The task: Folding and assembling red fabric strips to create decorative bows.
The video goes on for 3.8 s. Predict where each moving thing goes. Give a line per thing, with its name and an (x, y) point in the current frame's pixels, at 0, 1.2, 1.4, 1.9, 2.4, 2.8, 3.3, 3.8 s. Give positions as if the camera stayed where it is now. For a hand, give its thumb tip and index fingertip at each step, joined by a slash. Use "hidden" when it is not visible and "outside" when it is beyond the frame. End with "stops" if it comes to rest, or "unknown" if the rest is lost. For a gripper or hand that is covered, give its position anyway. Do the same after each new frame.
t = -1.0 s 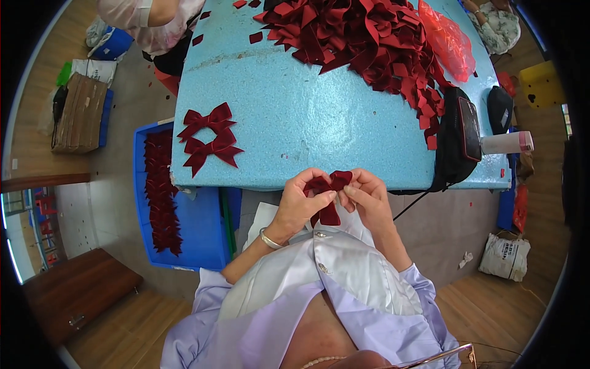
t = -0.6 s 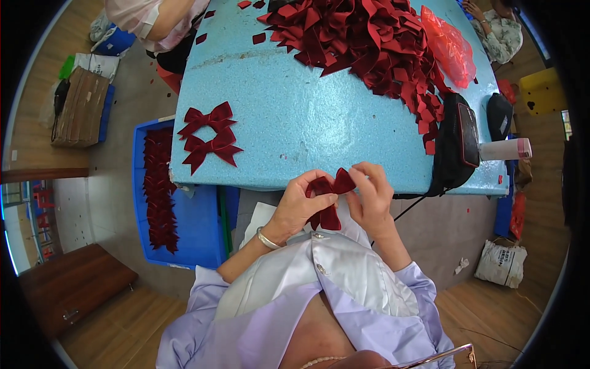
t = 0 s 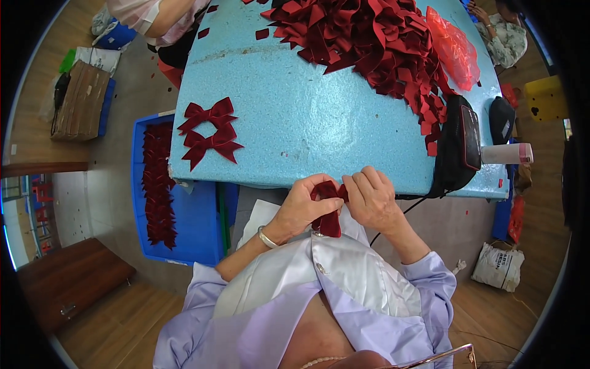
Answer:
red velvet bow: (336, 195) (338, 200) (340, 199) (336, 189) (333, 186) (337, 177) (343, 174) (338, 162)
left hand: (341, 203)/(340, 192) (346, 205)/(341, 202) (346, 204)/(342, 201) (342, 193)/(341, 183) (337, 185)/(334, 178) (329, 175)/(326, 160) (320, 179)/(321, 176) (303, 175)/(296, 167)
right hand: (351, 190)/(349, 176) (349, 201)/(353, 195) (352, 194)/(357, 188) (358, 181)/(356, 178) (350, 155)/(346, 161) (353, 175)/(352, 175) (364, 162)/(360, 168) (388, 153)/(386, 147)

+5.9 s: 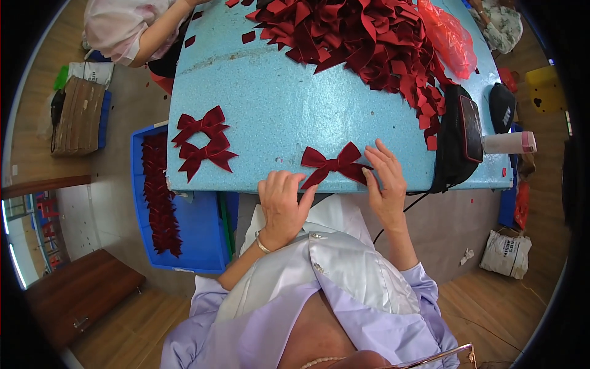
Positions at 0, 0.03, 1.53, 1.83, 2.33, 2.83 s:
right hand: (371, 170)/(370, 153) (368, 171)/(366, 153) (387, 173)/(380, 154) (368, 187)/(360, 170) (333, 177)/(328, 162) (331, 179)/(329, 163)

